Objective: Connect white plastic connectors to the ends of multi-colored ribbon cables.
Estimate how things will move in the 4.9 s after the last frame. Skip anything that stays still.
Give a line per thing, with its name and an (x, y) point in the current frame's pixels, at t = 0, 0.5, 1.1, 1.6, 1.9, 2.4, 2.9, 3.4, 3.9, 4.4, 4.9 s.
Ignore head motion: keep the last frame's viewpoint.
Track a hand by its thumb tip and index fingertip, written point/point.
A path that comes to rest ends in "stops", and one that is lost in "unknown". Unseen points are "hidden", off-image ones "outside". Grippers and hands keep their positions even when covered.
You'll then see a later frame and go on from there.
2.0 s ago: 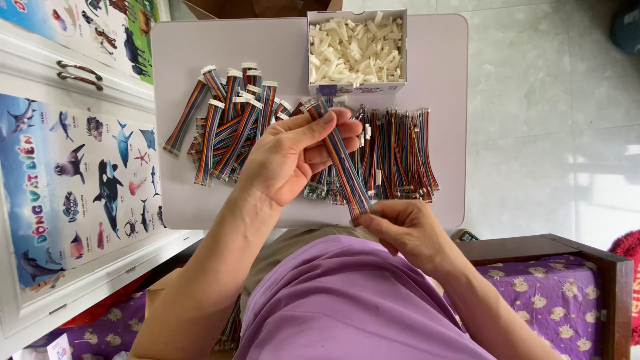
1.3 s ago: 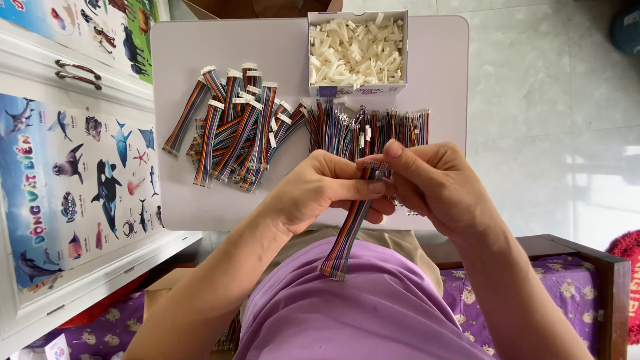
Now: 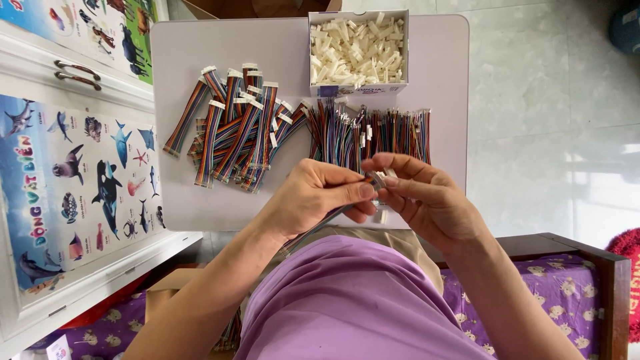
multi-colored ribbon cable: (328, 217) (332, 217) (321, 222) (321, 222) (318, 223) (359, 196) (358, 197) (345, 188) (296, 164) (244, 139) (244, 139)
white plastic connector: (390, 176) (375, 193) (382, 201) (381, 199) (381, 201) (370, 194) (370, 196) (368, 183) (310, 137) (265, 101) (265, 101)
multi-colored ribbon cable: hidden hidden hidden hidden hidden hidden hidden hidden hidden (361, 158) (348, 177)
left hand: (365, 188)/(375, 192) (362, 197)/(371, 201) (369, 212)/(365, 223) (369, 210)/(362, 222) (369, 211)/(363, 221) (363, 206)/(359, 215) (357, 204)/(356, 217) (355, 193)/(345, 199) (285, 125)/(269, 109) (368, 195)/(374, 191) (341, 128)/(353, 128)
right hand: (393, 177)/(378, 158) (385, 194)/(369, 184) (394, 199)/(383, 191) (392, 201)/(378, 191) (388, 202)/(378, 195) (372, 201)/(370, 195) (370, 200)/(366, 195) (374, 186)/(370, 184) (355, 211)/(376, 212) (372, 205)/(364, 214) (368, 228)/(363, 237)

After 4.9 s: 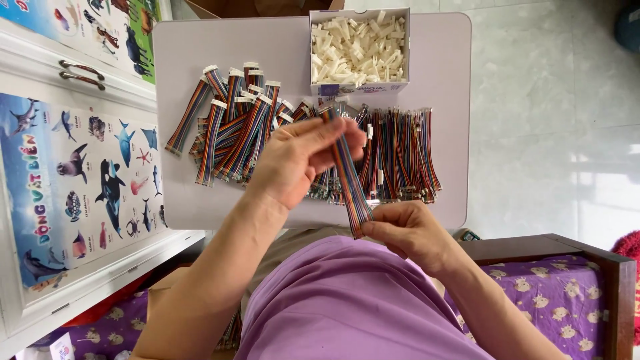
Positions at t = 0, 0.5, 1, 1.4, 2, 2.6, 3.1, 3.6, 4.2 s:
multi-colored ribbon cable: (346, 175) (347, 215) (348, 210) (344, 208) (325, 227) (320, 227) (309, 225) stops
white plastic connector: hidden hidden hidden hidden (373, 191) (366, 195) (369, 206) (371, 207) (370, 196)
left hand: (338, 125)/(351, 126) (383, 175)/(389, 176) (378, 175)/(386, 172) (374, 171)/(383, 175) (367, 208)/(371, 217) (366, 210)/(368, 219) (356, 215)/(356, 226) (360, 215)/(356, 226) (364, 212)/(362, 219)
right hand: (366, 226)/(361, 235) (395, 146)/(373, 158) (404, 143)/(372, 158) (388, 152)/(374, 157) (388, 192)/(378, 184) (382, 200)/(368, 197) (388, 206)/(372, 196) (389, 205)/(373, 197) (378, 200)/(370, 193)

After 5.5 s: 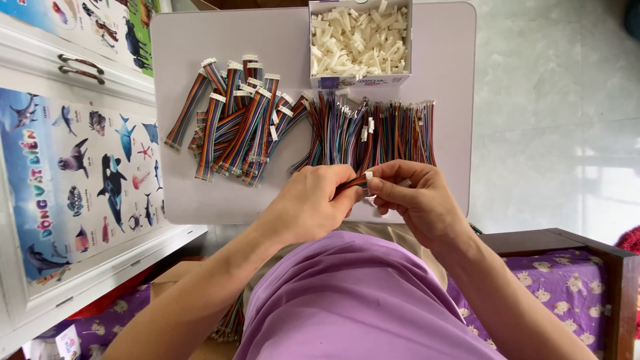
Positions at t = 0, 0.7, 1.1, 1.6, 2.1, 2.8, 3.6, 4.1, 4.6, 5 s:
multi-colored ribbon cable: (348, 185) (236, 140) stops
white plastic connector: (369, 178) (243, 97) stops
multi-colored ribbon cable: hidden hidden (371, 170) (368, 129) (341, 147) (343, 213) (344, 209) (333, 211) (322, 219) (321, 217)
white plastic connector: hidden hidden hidden hidden hidden hidden hidden (382, 171) (383, 192) (385, 193)
left hand: (358, 193)/(348, 194) (330, 160)/(326, 151) (367, 194)/(378, 200) (366, 187)/(382, 170) (334, 122)/(348, 125) (370, 178)/(380, 178) (370, 168)/(382, 173) (365, 186)/(374, 191) (368, 206)/(368, 216) (367, 200)/(369, 214)
right hand: (375, 181)/(369, 178) (369, 200)/(384, 198) (389, 208)/(397, 224) (382, 190)/(373, 203) (366, 202)/(347, 209) (406, 134)/(372, 160) (394, 142)/(372, 156) (386, 174)/(371, 159) (394, 190)/(379, 183) (398, 190)/(382, 183)

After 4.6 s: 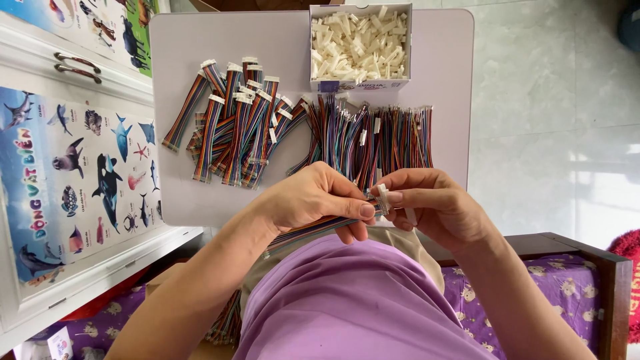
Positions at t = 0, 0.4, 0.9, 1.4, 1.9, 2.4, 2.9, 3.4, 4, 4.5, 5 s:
multi-colored ribbon cable: (322, 223) (322, 222) (317, 220) (313, 223) (359, 193) (365, 192) (358, 187) (353, 189) (246, 115) (232, 136) (232, 136)
white plastic connector: (383, 197) (385, 198) (381, 195) (376, 194) (370, 190) (376, 187) (377, 179) (372, 182) (258, 103) stops
multi-colored ribbon cable: hidden hidden hidden hidden hidden hidden hidden hidden hidden (385, 155) (364, 136)
left hand: (369, 211)/(368, 221) (368, 205)/(370, 218) (367, 204)/(364, 214) (367, 206)/(368, 211) (364, 202)/(364, 210) (362, 199)/(362, 210) (362, 198)/(351, 206) (363, 195)/(358, 205) (265, 106)/(258, 99) (371, 180)/(366, 188) (365, 183)/(359, 182)
right hand: (394, 195)/(380, 188) (399, 195)/(382, 188) (395, 193)/(377, 188) (387, 193)/(378, 188) (376, 197)/(373, 189) (381, 194)/(375, 185) (383, 186)/(377, 180) (378, 185)/(372, 180) (370, 214)/(382, 210) (386, 203)/(383, 208) (378, 182)/(370, 188)

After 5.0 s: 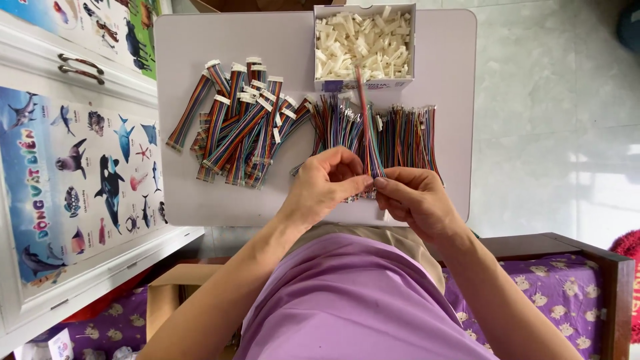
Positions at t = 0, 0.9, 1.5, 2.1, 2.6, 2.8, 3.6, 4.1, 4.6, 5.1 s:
multi-colored ribbon cable: (369, 135) (352, 188) (349, 194) (328, 196) (331, 207) (332, 206) (318, 206) (316, 205) (314, 203) (299, 211)
white plastic connector: hidden hidden hidden (394, 160) (384, 176) (368, 172) (374, 183) (377, 184) (372, 179) (362, 177)
left hand: (371, 181)/(365, 180) (379, 146)/(383, 156) (380, 158)/(393, 160) (359, 162)/(368, 168) (368, 181)/(376, 186) (367, 182)/(375, 186) (363, 194)/(364, 202) (363, 192)/(362, 203) (361, 189)/(362, 197) (360, 187)/(358, 194)
right hand: (383, 180)/(375, 187) (410, 138)/(390, 147) (398, 131)/(384, 138) (395, 163)/(381, 141) (388, 174)/(371, 165) (381, 170)/(369, 172) (388, 179)/(373, 175) (392, 181)/(378, 176) (383, 177)/(370, 174) (367, 179)/(362, 176)

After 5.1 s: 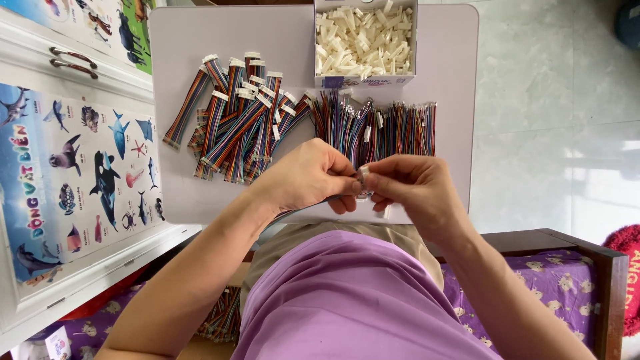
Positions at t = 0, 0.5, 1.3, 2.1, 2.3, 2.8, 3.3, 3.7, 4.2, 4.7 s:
multi-colored ribbon cable: (300, 209) (342, 200) (347, 178) (339, 189) (348, 186) (351, 178) (242, 130) stops
white plastic connector: (364, 175) (361, 183) (373, 160) (377, 162) (376, 162) (368, 159) (277, 100) stops
multi-colored ribbon cable: hidden hidden hidden hidden hidden hidden hidden hidden (358, 106) (384, 145)
left hand: (363, 185)/(360, 192) (357, 192)/(355, 199) (358, 165)/(356, 168) (356, 159)/(345, 162) (355, 165)/(349, 163) (354, 163)/(352, 164) (342, 157)/(335, 153) (371, 187)/(368, 183) (344, 109)/(344, 104) (374, 191)/(386, 186)
right hand: (370, 177)/(364, 174) (367, 188)/(365, 185) (381, 166)/(373, 162) (386, 163)/(376, 161) (386, 162)/(377, 160) (378, 161)/(370, 160) (378, 212)/(390, 212) (394, 179)/(387, 174) (391, 158)/(390, 160) (382, 193)/(392, 213)

